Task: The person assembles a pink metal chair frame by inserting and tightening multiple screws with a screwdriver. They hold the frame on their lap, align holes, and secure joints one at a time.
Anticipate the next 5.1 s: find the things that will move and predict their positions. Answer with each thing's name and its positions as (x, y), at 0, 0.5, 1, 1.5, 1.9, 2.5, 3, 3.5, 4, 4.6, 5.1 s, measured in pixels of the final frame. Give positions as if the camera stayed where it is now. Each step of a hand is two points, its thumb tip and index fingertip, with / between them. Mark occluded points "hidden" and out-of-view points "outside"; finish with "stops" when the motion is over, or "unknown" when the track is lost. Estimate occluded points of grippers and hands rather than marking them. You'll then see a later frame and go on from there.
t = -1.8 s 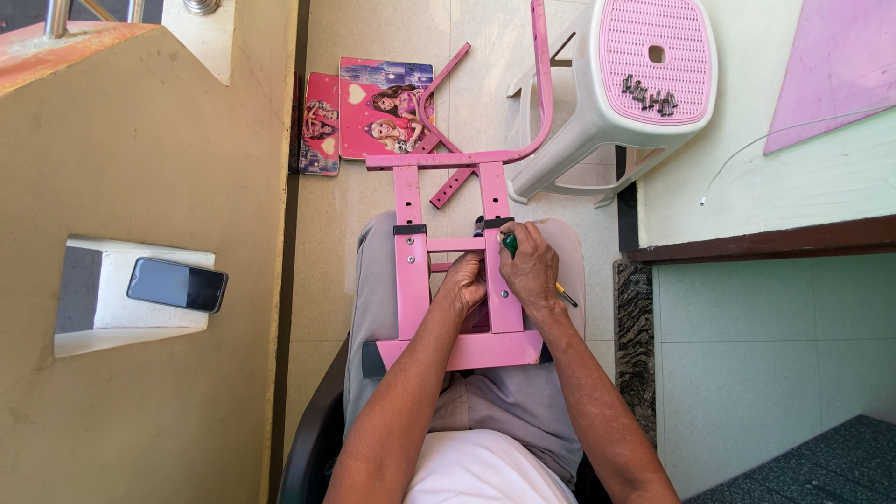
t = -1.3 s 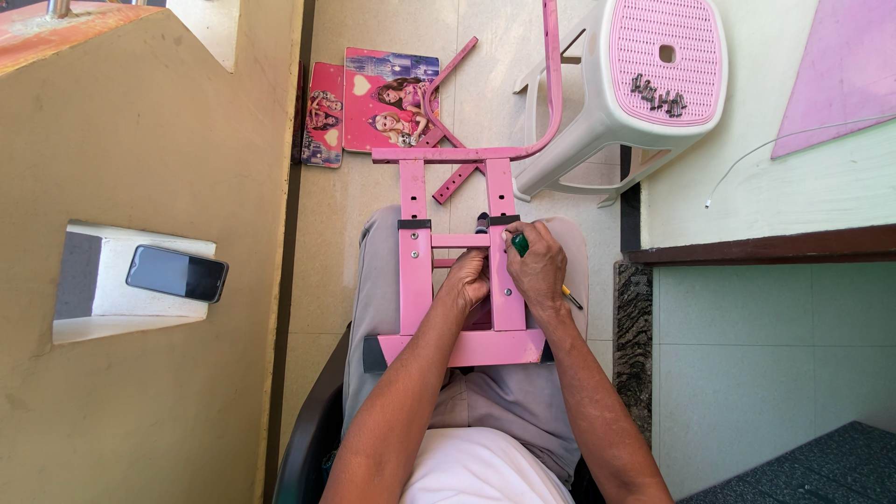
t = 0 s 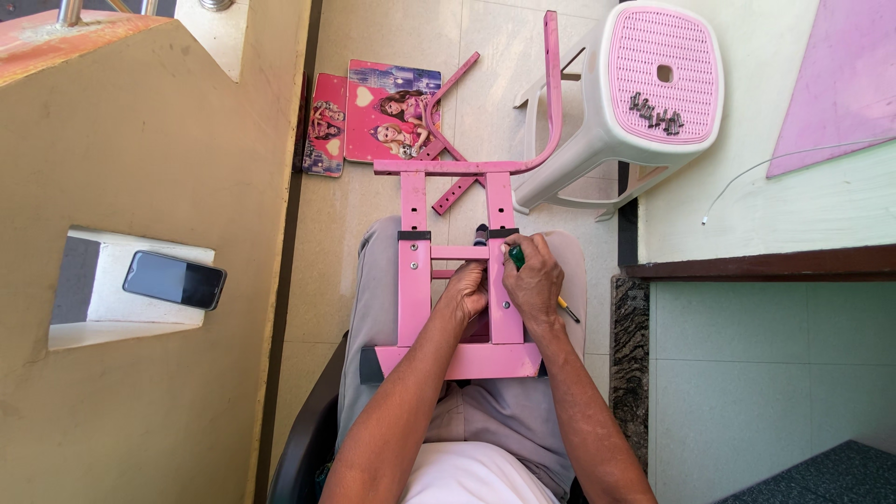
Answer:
pink metal chair frame: (458, 252) (458, 251) (458, 252) (458, 252) (458, 252) (460, 253) (457, 251) (458, 255) (457, 239) (460, 282) (457, 264)
green and yellow screwdriver: (519, 259) (522, 259) (520, 260) (519, 260) (518, 258) (521, 255) (523, 251) (527, 252) (583, 212) (480, 249) (487, 244)
small metal bolt: (504, 246) (505, 245) (503, 245) (503, 246) (504, 245) (505, 245) (504, 243) (506, 245) (553, 216) hidden hidden
left hand: (495, 252)/(498, 250) (494, 250)/(498, 250) (491, 249)/(495, 249) (493, 247)/(496, 248) (492, 250)/(495, 249) (487, 270)/(495, 269) (474, 268)/(481, 269) (494, 344)/(472, 354) (487, 317)/(473, 325) (450, 225)/(435, 235) (437, 217)/(423, 227)
right hand: (505, 254)/(510, 242) (502, 250)/(512, 243) (499, 251)/(511, 244) (498, 252)/(510, 243) (504, 253)/(508, 242) (504, 246)/(510, 242) (504, 243)/(514, 239) (507, 243)/(516, 239) (553, 202)/(559, 205) (454, 258)/(450, 258) (462, 248)/(459, 247)

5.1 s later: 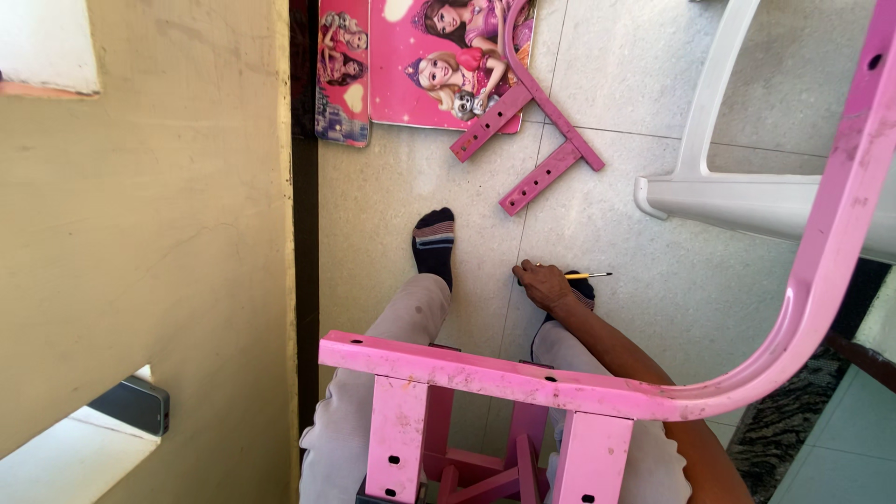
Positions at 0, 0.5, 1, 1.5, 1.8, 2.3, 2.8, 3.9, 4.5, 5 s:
pink metal chair frame: (483, 448) (478, 417) (460, 489) outside stops
green and yellow screwdriver: (563, 277) (625, 329) (810, 485) outside outside outside outside outside outside outside
small metal bolt: hidden hidden (747, 445) outside outside outside outside outside outside outside
left hand: (472, 318)/(448, 324) (503, 492)/(476, 483) outside outside outside outside outside outside outside outside
right hand: (523, 276)/(520, 272) (579, 247)/(579, 234) (763, 440)/(769, 421) outside outside outside outside outside outside outside

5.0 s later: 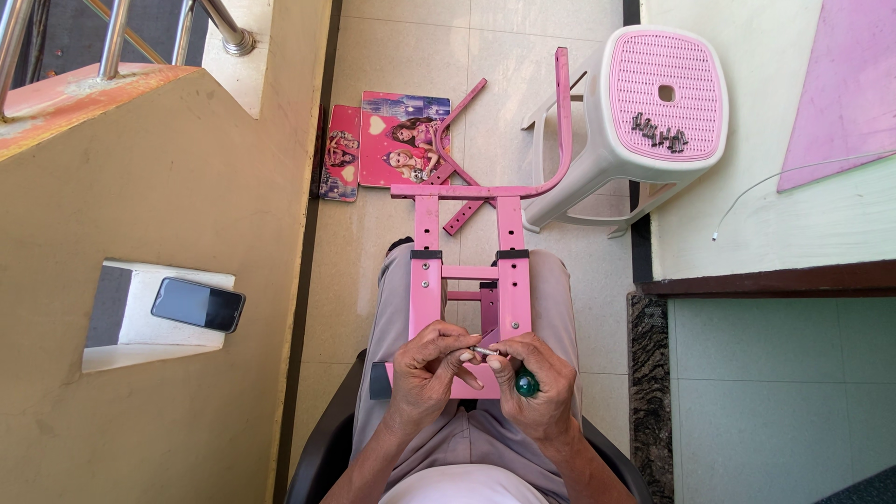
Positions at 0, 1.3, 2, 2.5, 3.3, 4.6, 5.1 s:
green and yellow screwdriver: (526, 384) (538, 383) (533, 383) (533, 380) (671, 144) (656, 226) (577, 304)
left hand: (467, 352)/(480, 340) (476, 361)/(486, 348) (476, 361)/(487, 346) (473, 356)/(485, 344) (430, 346)/(434, 331) (395, 286)/(395, 274) (430, 231)/(418, 247)
right hand: (486, 358)/(492, 348) (502, 370)/(499, 339) (496, 368)/(493, 357) (492, 363)/(490, 356) (649, 136)/(660, 133) (631, 197)/(627, 205) (538, 290)/(544, 289)

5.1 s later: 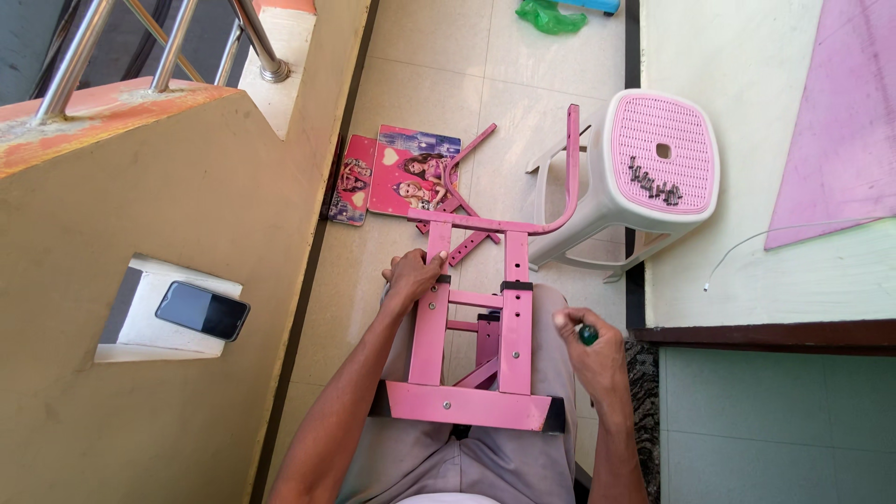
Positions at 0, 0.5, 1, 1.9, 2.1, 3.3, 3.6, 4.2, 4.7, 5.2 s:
pink metal chair frame: (475, 300) (483, 304) (483, 315) (468, 313) (468, 311) (467, 316) (476, 315) (497, 323) stops
green and yellow screwdriver: (588, 336) (560, 406) (564, 408) (439, 350) (439, 349) (410, 351) (434, 346) (476, 366) (445, 368) (437, 370)
left hand: (446, 253)/(431, 267) (444, 259)/(438, 276) (414, 306)/(450, 311) (414, 335)/(429, 338) (412, 334)/(430, 337) (417, 335)/(435, 338) (418, 337)/(435, 333) (447, 347)/(458, 340) stops
right hand: (551, 319)/(555, 319) (527, 427)/(538, 361) (536, 424)/(547, 377) (472, 345)/(456, 360) (475, 348)/(461, 362) (382, 357)/(406, 337) (419, 363)/(451, 341) (480, 387)/(487, 361) (473, 389)/(462, 363) (438, 405)/(434, 349)

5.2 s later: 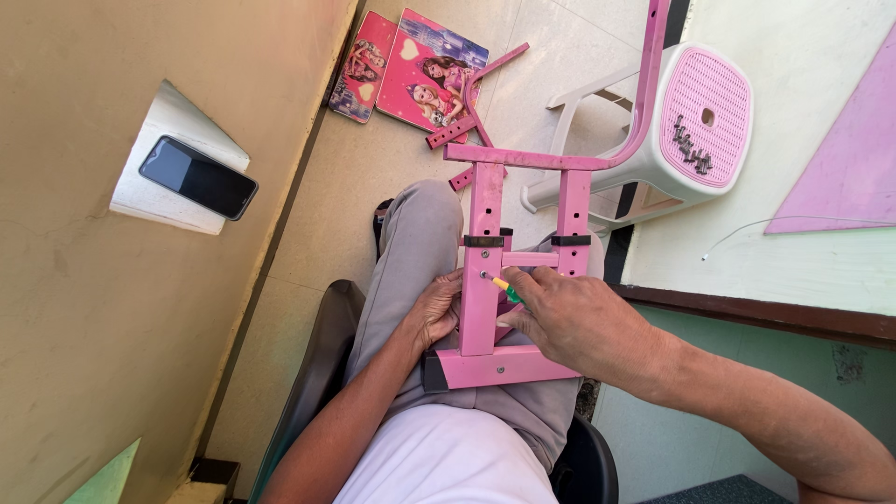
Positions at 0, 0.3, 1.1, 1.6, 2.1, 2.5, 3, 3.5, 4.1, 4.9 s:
green and yellow screwdriver: (514, 293) (525, 289) (513, 300) (527, 280) (521, 281) (521, 289) (521, 288) (521, 284) (526, 282) (528, 281)
right hand: (513, 327)/(510, 271) (520, 308)/(560, 302) (544, 334)/(536, 304) (525, 296)/(569, 295) (553, 303)/(556, 286) (535, 325)/(519, 277) (549, 320)/(546, 287) (553, 320)/(520, 271) (560, 318)/(540, 277) (541, 301)/(566, 296)

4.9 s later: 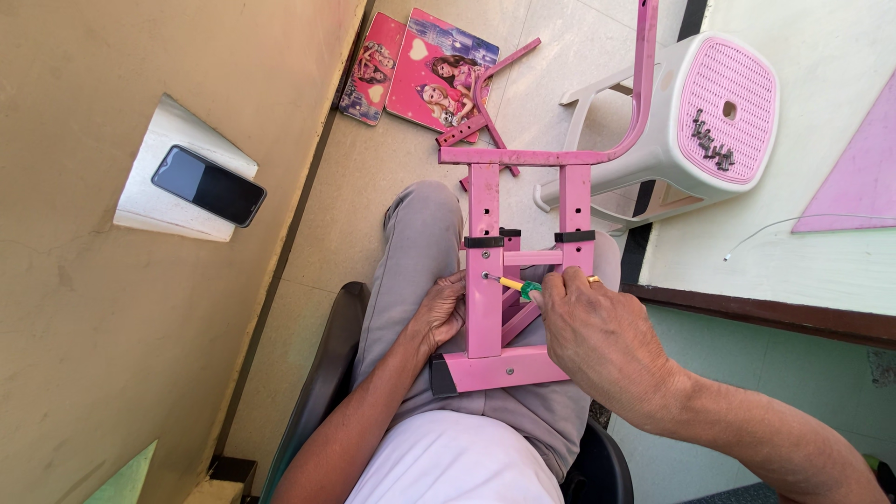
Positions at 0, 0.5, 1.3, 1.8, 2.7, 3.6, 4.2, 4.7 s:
green and yellow screwdriver: (528, 288) (520, 291) (517, 285) (521, 286) (506, 282) (520, 290) stops
right hand: (541, 309)/(567, 303) (554, 329)/(518, 296) (552, 313)/(537, 270) (524, 326)/(505, 272) (548, 324)/(512, 276) (555, 328)/(523, 294) (530, 309)/(558, 293) (552, 315)/(527, 283)

